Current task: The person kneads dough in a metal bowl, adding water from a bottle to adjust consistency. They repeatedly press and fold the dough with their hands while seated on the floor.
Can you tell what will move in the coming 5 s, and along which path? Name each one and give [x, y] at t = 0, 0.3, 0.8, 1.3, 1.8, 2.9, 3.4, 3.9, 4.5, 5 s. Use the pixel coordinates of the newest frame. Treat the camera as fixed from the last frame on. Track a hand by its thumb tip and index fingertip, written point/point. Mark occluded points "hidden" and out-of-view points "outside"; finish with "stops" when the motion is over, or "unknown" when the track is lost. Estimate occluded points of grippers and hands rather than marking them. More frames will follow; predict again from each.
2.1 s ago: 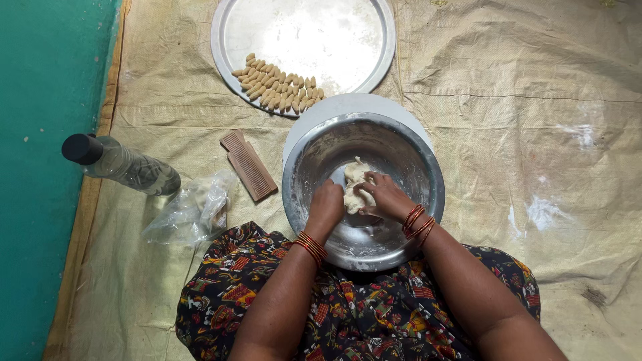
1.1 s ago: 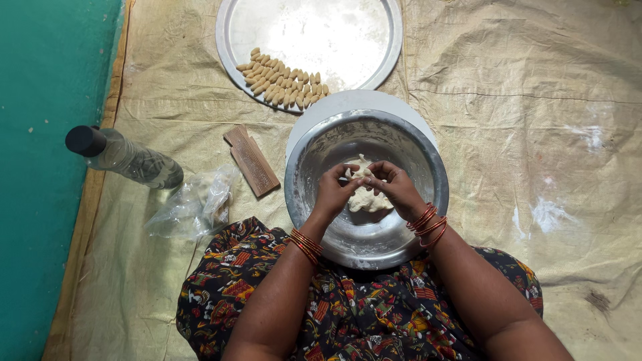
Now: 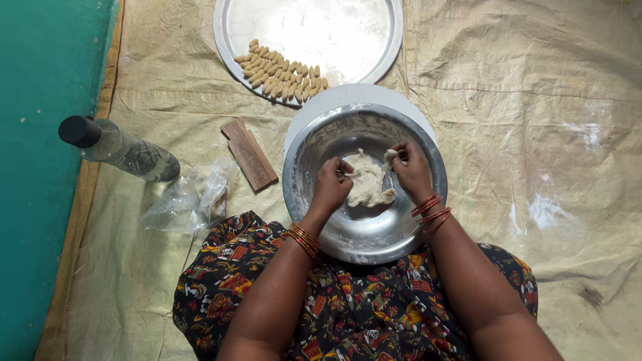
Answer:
lump of dough: [367, 182] [369, 181] [362, 179] [360, 183] [365, 177] [368, 167] [364, 168] [361, 171] [362, 175] [365, 182]
wooden comb: [250, 154] [250, 154] [250, 154] [250, 154] [250, 154] [257, 137] stops
clear plastic bag: [191, 200] [191, 200] [191, 200] [191, 200] [191, 200] [191, 200] [198, 198] [208, 193] [218, 178] [218, 178]
black bottle cap: [78, 131] [78, 131] [78, 131] [78, 131] [78, 131] [78, 131] [78, 131] [78, 131] [78, 131] [66, 145]
left hand: [347, 178]/[348, 173] [357, 182]/[354, 173] [355, 184]/[349, 165] [334, 179]/[322, 165] [322, 174]/[308, 161] [280, 170]/[267, 142] [230, 185]/[186, 166] [224, 188]/[196, 175] [129, 128]/[97, 115] [101, 146]/[53, 137]
right hand: [394, 156]/[393, 152] [383, 166]/[381, 159] [356, 193]/[361, 168] [343, 216]/[338, 176] [350, 192]/[350, 178] [366, 174]/[360, 171] [354, 187]/[349, 170] [354, 190]/[348, 174] [355, 189]/[350, 156] [358, 187]/[353, 157]

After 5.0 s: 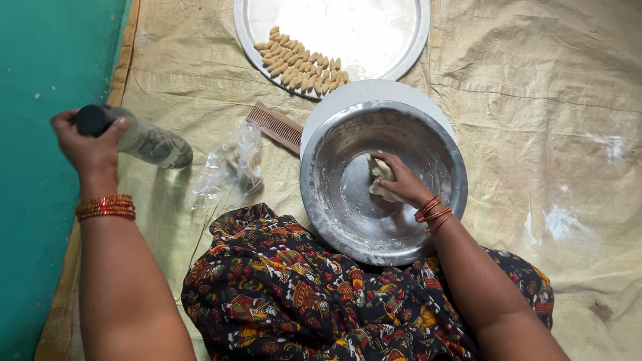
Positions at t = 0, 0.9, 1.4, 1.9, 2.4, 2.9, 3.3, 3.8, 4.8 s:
clear water bottle: [140, 139] [161, 270] [175, 274] [179, 280] [183, 275] [177, 278] [180, 277] [179, 278] [172, 280]
black bottle cap: [92, 120] [118, 284] [142, 293] [152, 292] [156, 283] [153, 290] [160, 289] [158, 287] [147, 292]
left hand: [126, 124]/[81, 111] [147, 275]/[111, 266] [163, 302]/[155, 267] [177, 301]/[150, 272] [179, 291]/[152, 283] [178, 277]/[133, 271] [171, 295]/[171, 268] [184, 298]/[169, 260] [162, 295]/[142, 273]

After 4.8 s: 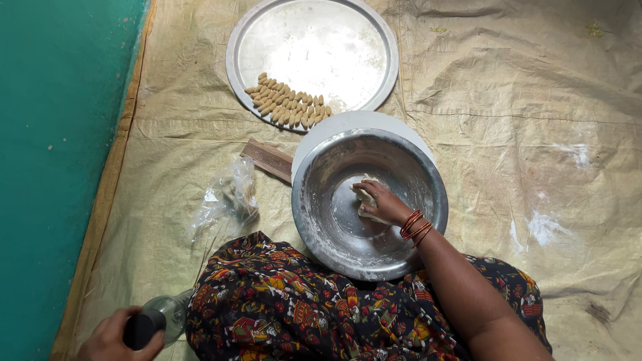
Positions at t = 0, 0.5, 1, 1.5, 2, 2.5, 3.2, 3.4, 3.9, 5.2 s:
clear water bottle: [167, 316] [171, 315] [165, 316] [166, 317] [169, 311] [183, 235] [299, 214] stops
black bottle cap: [143, 329] [150, 327] [88, 312] hidden hidden hidden [164, 307] stops
left hand: [158, 331]/[138, 311] [168, 341]/[162, 302] [102, 309]/[66, 305] [176, 314]/[144, 306] [197, 308]/[176, 290] [217, 247]/[190, 213] [311, 229]/[316, 185] [314, 232]/[320, 188] [316, 230]/[325, 189] [313, 230]/[326, 188]
right hand: [360, 211]/[353, 187] [360, 211]/[354, 187] [361, 211]/[354, 186] [358, 211]/[354, 188] [359, 211]/[353, 190] [364, 184]/[363, 181] [384, 165]/[380, 176] [381, 166]/[378, 178] stops

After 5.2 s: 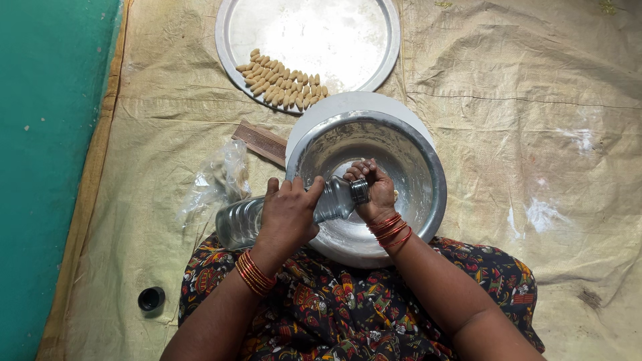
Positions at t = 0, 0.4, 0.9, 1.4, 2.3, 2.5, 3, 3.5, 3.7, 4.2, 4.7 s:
clear water bottle: [290, 212] [286, 205] [113, 216] [82, 250] [87, 247] stops
black bottle cap: [151, 300] [151, 300] [151, 300] [151, 300] [142, 269] [40, 268] [29, 256] [25, 256] [28, 256] [37, 255] [41, 252]
left hand: [304, 222]/[317, 177] [303, 223]/[298, 177] [155, 211]/[100, 203] [111, 237]/[52, 254] [163, 265]/[135, 260] [85, 263]/[46, 269] [53, 256]/[34, 260] [21, 256]/[33, 259] [27, 255]/[40, 259] [41, 248]/[48, 255] [46, 227]/[48, 235]
right hand: [373, 157]/[374, 168] [385, 154]/[387, 163] [399, 147]/[402, 154] [397, 149]/[399, 156] [390, 150]/[395, 159] [382, 154]/[386, 166] [381, 153]/[384, 164] [384, 151]/[387, 162] [401, 141]/[405, 154] [354, 161]/[354, 172] [357, 166]/[354, 178]

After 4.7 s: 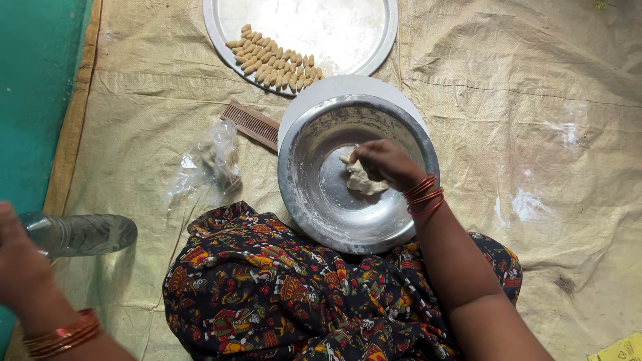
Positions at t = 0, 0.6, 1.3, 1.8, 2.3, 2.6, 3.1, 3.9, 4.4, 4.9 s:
lump of dough: [363, 174] [363, 174] [359, 168] [357, 163] [376, 143] [382, 138] [362, 138] [331, 169] [359, 155] [340, 191]
left hand: [19, 209]/[20, 218] [315, 169]/[293, 146] [295, 164]/[275, 138] [284, 165]/[275, 141] [283, 164]/[275, 140] [284, 164]/[276, 140] [282, 162]/[277, 140] [283, 163]/[278, 138] [283, 163]/[273, 137] [284, 164]/[273, 140]
right hand: [363, 151]/[359, 163] [366, 139]/[360, 141] [358, 175]/[359, 147] [355, 175]/[351, 158] [364, 143]/[371, 141] [369, 134]/[379, 139] [366, 158]/[362, 130] [333, 190]/[329, 188] [353, 166]/[358, 157] [341, 199]/[340, 196]

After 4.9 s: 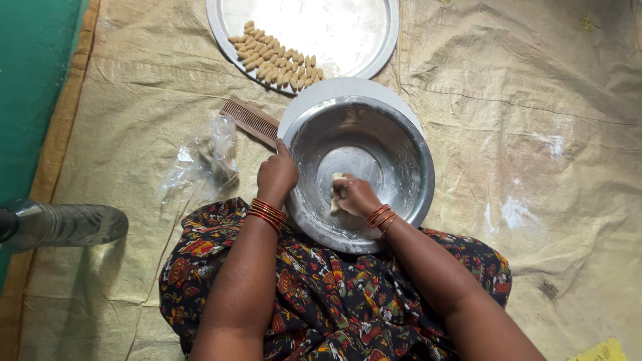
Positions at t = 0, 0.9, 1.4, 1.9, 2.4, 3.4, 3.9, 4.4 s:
lump of dough: [340, 193] [350, 155] [361, 164] [345, 163] [335, 189] [357, 161] [354, 166] [347, 149]
right hand: [339, 200]/[338, 197] [357, 200]/[359, 185] [372, 181]/[381, 154] [330, 177]/[348, 144] [333, 186]/[328, 176] [360, 180]/[363, 150] [346, 182]/[356, 155] [353, 155]/[350, 140]

